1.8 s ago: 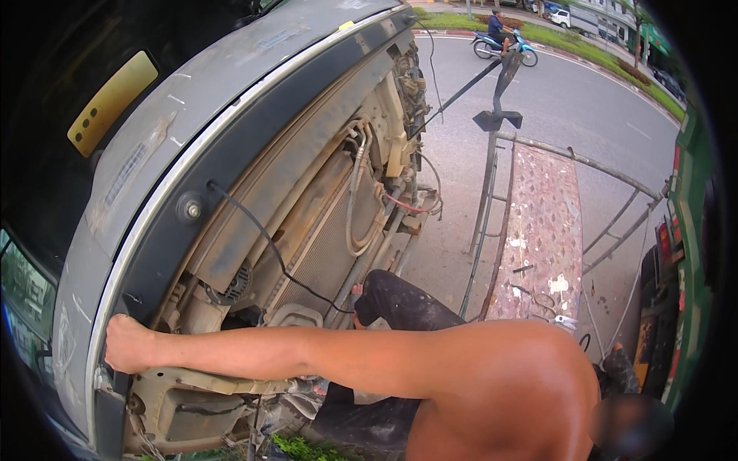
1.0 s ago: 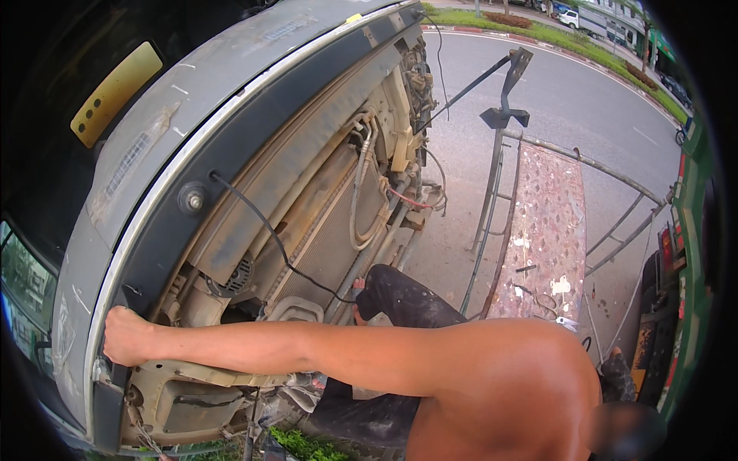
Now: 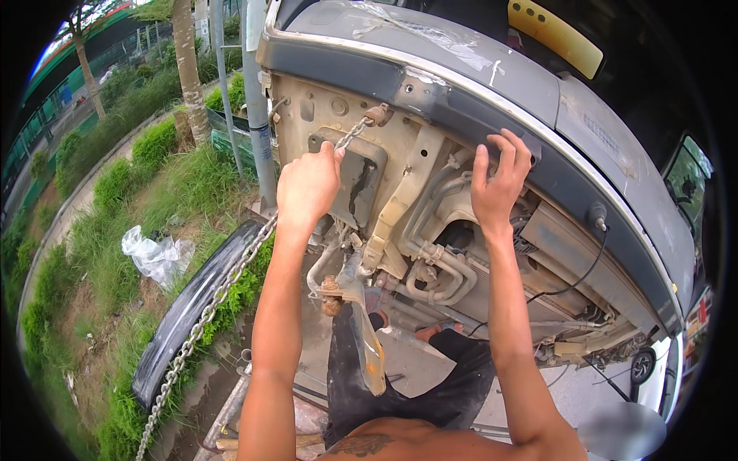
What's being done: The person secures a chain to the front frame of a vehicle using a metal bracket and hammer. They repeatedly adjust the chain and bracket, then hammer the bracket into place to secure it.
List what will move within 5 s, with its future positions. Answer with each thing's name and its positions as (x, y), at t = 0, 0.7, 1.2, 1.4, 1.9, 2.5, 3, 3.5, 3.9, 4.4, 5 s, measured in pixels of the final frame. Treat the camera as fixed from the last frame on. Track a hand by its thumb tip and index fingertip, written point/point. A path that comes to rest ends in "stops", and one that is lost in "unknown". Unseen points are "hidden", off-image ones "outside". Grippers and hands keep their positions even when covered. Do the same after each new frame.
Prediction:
long steel chain with rusty hook: (240, 267) (238, 265) (226, 280) (223, 285) (203, 299) (215, 296) (219, 291) (219, 287) (216, 292) (209, 304) (231, 281)
left hand: (339, 151)/(324, 162) (337, 155)/(321, 164) (332, 158)/(318, 167) (333, 159)/(319, 166) (330, 156)/(309, 160) (333, 157)/(318, 166) (333, 157)/(318, 164) (334, 156)/(318, 167) (334, 155)/(316, 167) (333, 154)/(315, 161) (336, 155)/(321, 165)
right hand: (484, 148)/(494, 138) (417, 122)/(430, 113) (410, 114)/(427, 95) (410, 107)/(417, 89) (410, 106)/(414, 91) (399, 100)/(405, 90) (434, 133)/(433, 104) (459, 113)/(444, 87) (451, 106)/(432, 79) (455, 107)/(437, 77) (450, 106)/(434, 82)

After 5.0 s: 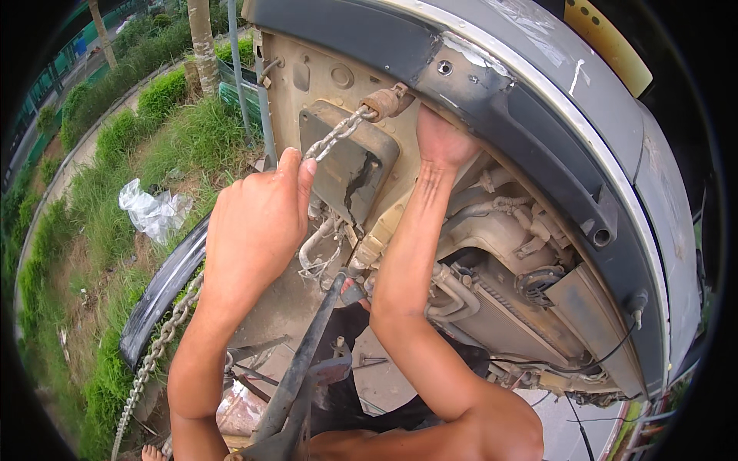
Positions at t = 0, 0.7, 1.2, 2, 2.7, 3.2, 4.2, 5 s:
yellow-handled hammer: hidden hidden hidden outside (246, 441) outside (682, 259) (603, 71)
long steel chain with rusty hook: (187, 302) (181, 307) (188, 298) (136, 376) (203, 330) (203, 330) (203, 330) (183, 340)
left hand: (308, 166)/(288, 177) (312, 169)/(291, 180) (308, 167)/(288, 178) (354, 149)/(340, 139) (265, 448)/(257, 454) outside outside (312, 161)/(295, 153)
right hand: (499, 103)/(480, 64) (454, 89)/(466, 74) (466, 94)/(466, 75) (485, 94)/(478, 84) (361, 379)/(356, 370) (319, 416)/(315, 404) (661, 310)/(653, 282) (578, 58)/(552, 16)

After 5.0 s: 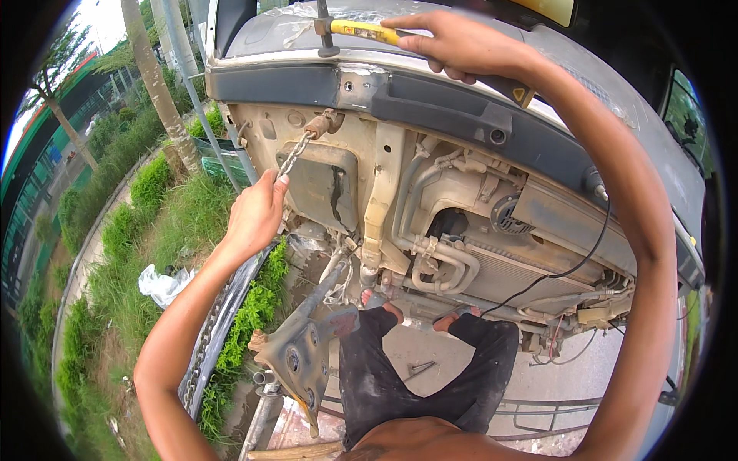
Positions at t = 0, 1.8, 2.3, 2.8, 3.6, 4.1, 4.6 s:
yellow-handled hammer: (398, 39) (533, 54) hidden hidden (533, 93) (580, 159) (501, 383)
long steel chain with rusty hook: (221, 294) (226, 292) (235, 279) (232, 278) (238, 274) (239, 288) (242, 290)
left hand: (286, 178)/(275, 180) (282, 179)/(278, 194) (280, 179)/(279, 196) (279, 178)/(278, 196) (275, 180)/(277, 198) (274, 180)/(279, 195) (271, 176)/(275, 193)
right hand: (401, 37)/(385, 19) outside unknown

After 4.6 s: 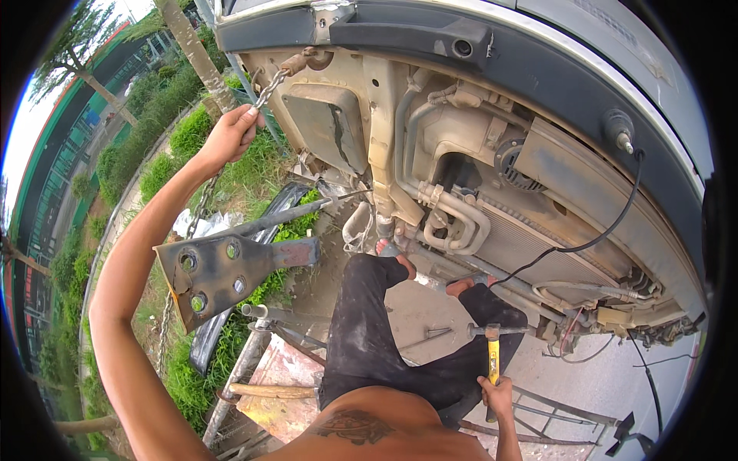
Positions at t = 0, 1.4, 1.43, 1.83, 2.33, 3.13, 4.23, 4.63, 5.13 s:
yellow-handled hammer: (494, 366) (507, 366) (508, 366) (509, 368) (505, 357) outside (482, 455) (512, 432) hidden
long steel chain with rusty hook: (202, 207) hidden hidden hidden (253, 92) hidden (243, 95) (243, 98) (251, 106)
left hand: (255, 110)/(260, 127) (250, 110)/(249, 104) (251, 109)/(249, 102) (251, 104)/(251, 96) (246, 106)/(245, 114) (254, 105)/(242, 98) (237, 115)/(222, 109) (241, 112)/(226, 107) (250, 114)/(237, 110)
right hand: (481, 377)/(486, 388) (473, 364)/(471, 380) (473, 364)/(471, 380) (474, 364)/(472, 379) (475, 365)/(474, 381) outside (636, 218)/(630, 202) (636, 214)/(630, 203) (615, 254)/(595, 225)

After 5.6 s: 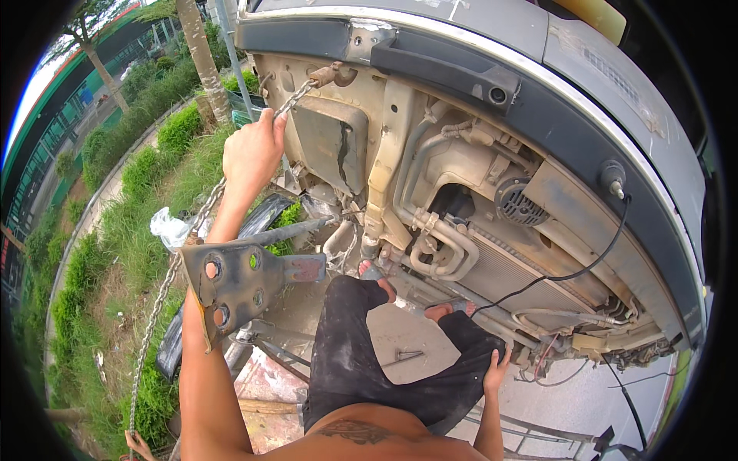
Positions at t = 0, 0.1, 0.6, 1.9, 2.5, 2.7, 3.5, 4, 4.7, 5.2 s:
long steel chain with rusty hook: (196, 225) (194, 230) (204, 225) (208, 203) (210, 213) (214, 215) (214, 209) (206, 197) (206, 194) (210, 204)
right hand: (496, 351)/(509, 343) (497, 349)/(510, 342) (470, 305)/(468, 292) (411, 48)/(441, 84) (415, 76)/(452, 61) (419, 75)/(456, 59) (425, 76)/(439, 30) (376, 441)/(308, 421) outside (440, 348)/(441, 330)

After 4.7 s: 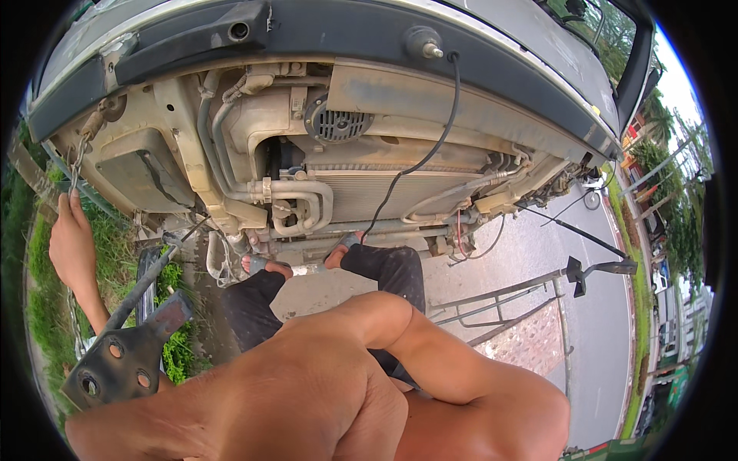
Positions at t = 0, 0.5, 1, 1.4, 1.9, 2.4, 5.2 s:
long steel chain with rusty hook: (73, 311) (78, 319) (78, 332) (79, 327) (77, 326) (75, 323) hidden
left hand: (76, 192)/(67, 193) (78, 193)/(74, 207) (76, 194)/(73, 210) (76, 195)/(72, 209) (74, 194)/(70, 205) (74, 195)/(69, 206) (63, 192)/(51, 196)

